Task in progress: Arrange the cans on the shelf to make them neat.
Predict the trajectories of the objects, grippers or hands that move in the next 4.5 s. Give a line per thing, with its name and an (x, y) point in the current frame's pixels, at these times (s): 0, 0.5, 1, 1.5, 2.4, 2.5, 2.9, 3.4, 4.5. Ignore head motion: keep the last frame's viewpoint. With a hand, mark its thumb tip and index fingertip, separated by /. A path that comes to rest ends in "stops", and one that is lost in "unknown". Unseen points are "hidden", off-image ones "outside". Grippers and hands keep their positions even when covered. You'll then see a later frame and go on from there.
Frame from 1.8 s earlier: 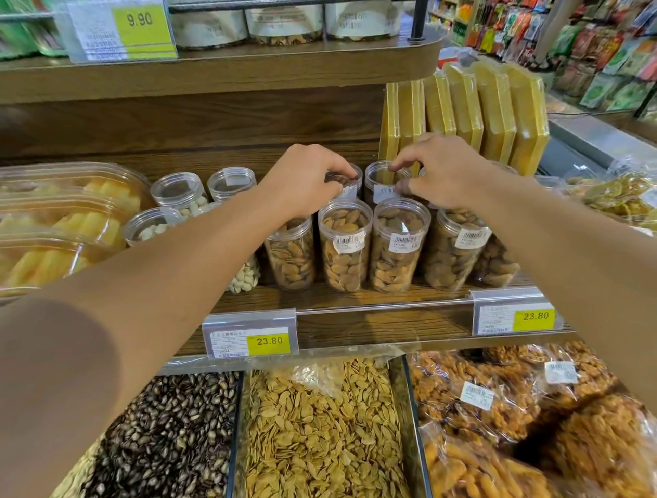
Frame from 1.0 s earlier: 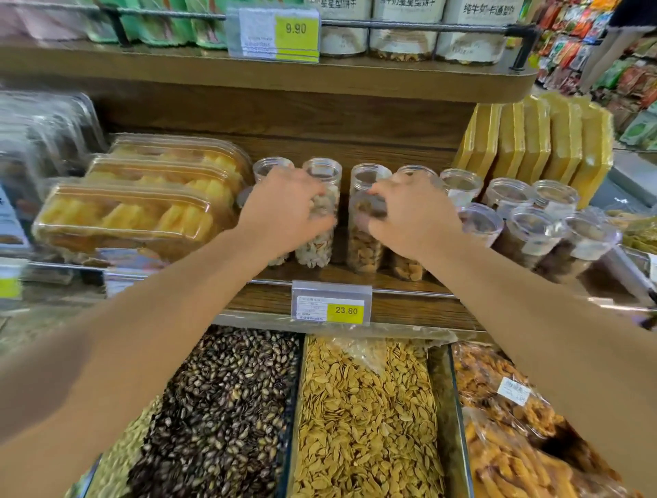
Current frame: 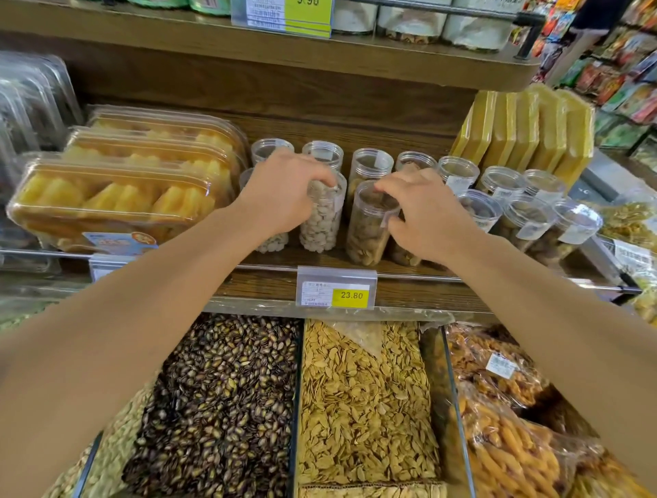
clear jar of pistachios: (271, 154) (271, 154) (271, 154) (271, 154) hidden hidden hidden hidden (280, 172)
left hand: (304, 196)/(332, 181) (318, 200)/(339, 183) (334, 200)/(342, 181) (337, 208)/(345, 186) (333, 148)/(339, 137) (330, 150)/(336, 137) (330, 159)/(333, 147) (324, 160)/(343, 151) (313, 146)/(325, 134)
right hand: (388, 212)/(375, 179) (395, 215)/(378, 182) (380, 213)/(382, 184) (381, 212)/(381, 184) (394, 165)/(371, 152) (372, 168)/(373, 156) (382, 167)/(373, 152) (378, 168)/(372, 152) (383, 149)/(362, 138)

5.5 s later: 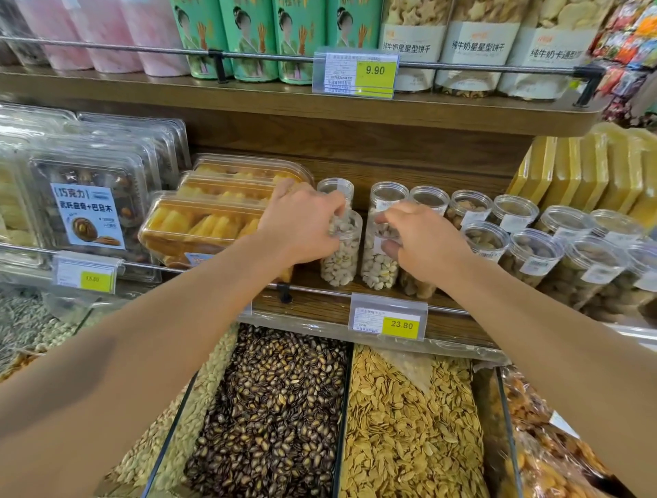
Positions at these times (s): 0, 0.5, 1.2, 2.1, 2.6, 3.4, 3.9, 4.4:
clear jar of pistachios: (341, 249) (336, 251) (336, 246) (336, 246) (349, 241) (345, 233) (344, 235) (350, 240)
clear jar of pistachios: (336, 195) (336, 195) (336, 195) (342, 194) (343, 189) (343, 189) (343, 189) (347, 186)
left hand: (335, 237)/(336, 215) (345, 240)/(341, 212) (319, 216)/(310, 194) (309, 199)/(311, 172) (340, 221)/(353, 211) (329, 219)/(343, 205) (331, 225)/(343, 206) (350, 236)/(362, 181)
right hand: (383, 240)/(377, 214) (386, 239)/(377, 212) (364, 185)/(339, 173) (357, 189)/(346, 175) (394, 231)/(385, 208) (357, 195)/(340, 188) (352, 192)/(342, 179) (381, 241)/(391, 186)

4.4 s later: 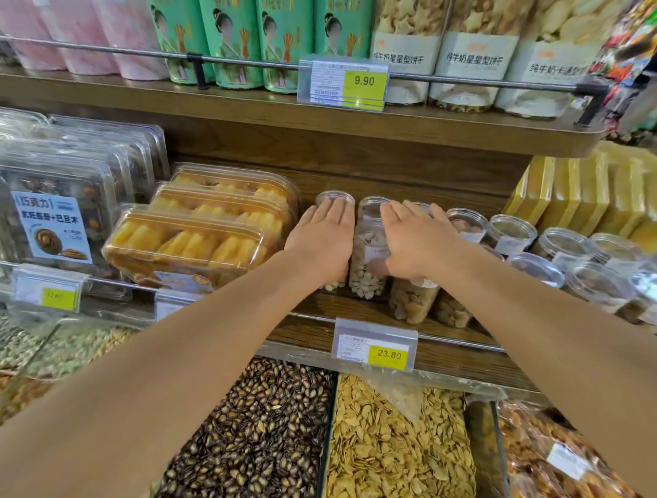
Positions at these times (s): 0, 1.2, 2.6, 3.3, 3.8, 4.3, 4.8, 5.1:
clear jar of pistachios: (334, 262) (312, 248) stops
clear jar of pistachios: (335, 201) (320, 205) stops
clear jar of pistachios: (369, 260) (353, 250) (358, 264) (362, 255) stops
clear jar of pistachios: (374, 209) (365, 211) (359, 207) stops
clear jar of almonds: (414, 287) (423, 275) (399, 266) (399, 268) (399, 268) (397, 253) stops
clear jar of almonds: hidden (423, 219) (399, 214) stops
clear jar of almonds: (458, 300) (478, 286) (445, 272) (442, 271) (438, 270) (434, 260) (431, 250) (431, 250)
clear jar of almonds: (465, 225) (466, 226) (440, 221) (437, 218) stops
clear jar of almonds: (532, 277) (532, 277) (532, 277) (532, 277) (532, 277) (532, 277) (536, 290) (517, 289)
clear jar of brown nuts: (593, 291) (593, 291) (593, 291) (593, 291) (593, 291) (568, 309) (559, 297) (544, 295)
clear jar of brown nuts: (564, 247) (564, 247) (564, 247) (564, 247) (564, 247) (564, 247) (562, 241) (542, 238)
left hand: (336, 255)/(350, 196) (428, 267)/(434, 224) (410, 265)/(403, 208) (419, 269)/(406, 206) (414, 268)/(406, 206) (524, 288)/(504, 216) (547, 284)/(529, 221) (530, 283)/(513, 220)
right hand: (369, 261)/(381, 202) (478, 282)/(471, 231) (449, 274)/(452, 229) (442, 277)/(447, 210) (428, 281)/(443, 208) (559, 313)/(572, 237) (543, 302)/(569, 228) (522, 300)/(545, 225)

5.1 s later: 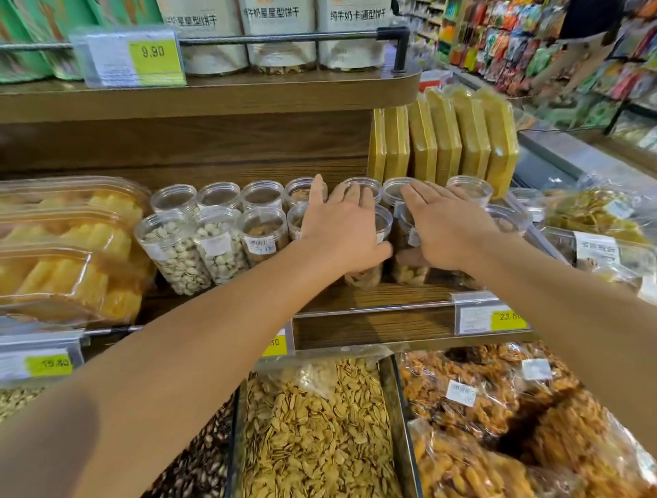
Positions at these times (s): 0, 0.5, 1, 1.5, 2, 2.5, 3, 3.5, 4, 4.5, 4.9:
clear jar of almonds: (301, 226) (301, 226) (301, 226) (301, 226) (301, 226) (301, 226) (301, 226) (301, 226) (315, 247) (310, 247) (310, 247)
clear jar of almonds: (368, 249) (361, 246) (361, 246) (357, 253) (357, 253) (357, 253) (357, 253) (358, 251) (356, 251) (352, 249) (353, 246)
clear jar of almonds: (360, 190) (348, 190) stops
clear jar of brown nuts: (411, 246) (397, 244) (401, 243) (399, 240) (400, 242) (399, 242) (400, 242) (400, 242) (400, 237) stops
clear jar of brown nuts: (400, 192) (386, 190) stops
clear jar of pecans: (491, 244) (491, 244) (491, 244) (483, 246) (456, 241) (442, 243) (444, 239) (442, 240) (449, 234) stops
clear jar of brown nuts: (468, 191) (468, 191) (468, 191) (460, 206) (444, 199) (425, 190) (432, 189) stops
left hand: (392, 238)/(371, 180) (381, 239)/(356, 179) (377, 244)/(357, 180) (399, 230)/(375, 176) (429, 211)/(401, 176) (428, 213)/(401, 177) (419, 214)/(403, 175) (401, 231)/(394, 191) (330, 271)/(325, 218) (301, 287)/(282, 229) (300, 285)/(281, 225)
right hand: (392, 256)/(402, 178) (377, 256)/(386, 178) (404, 236)/(402, 196) (469, 194)/(462, 169) (446, 192)/(444, 175) (429, 192)/(425, 177) (454, 202)/(446, 183) (461, 232)/(448, 212) (388, 264)/(378, 228) (368, 246)/(364, 223) (373, 235)/(363, 218)

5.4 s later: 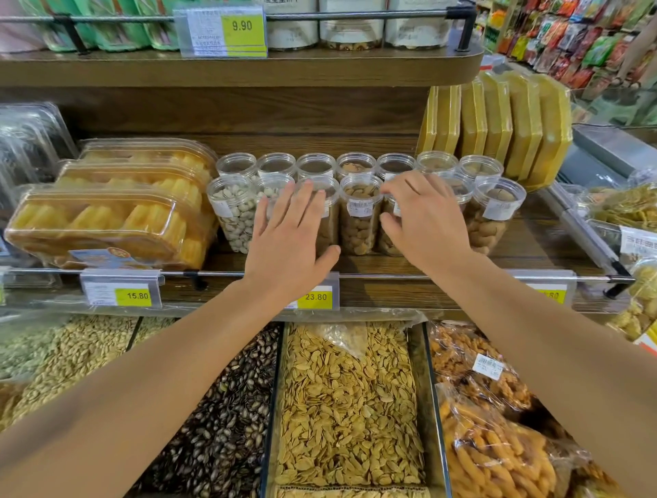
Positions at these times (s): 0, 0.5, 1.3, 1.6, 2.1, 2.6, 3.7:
left hand: (334, 241)/(317, 188) (322, 246)/(309, 189) (286, 251)/(270, 193) (269, 255)/(243, 197) (271, 242)/(228, 184) (294, 255)/(284, 201) (372, 248)/(373, 189)
right hand: (389, 210)/(386, 189) (369, 207)/(362, 190) (333, 207)/(320, 192) (331, 203)/(319, 192) (326, 204)/(321, 191) (333, 197)/(328, 188) (413, 203)/(411, 189)

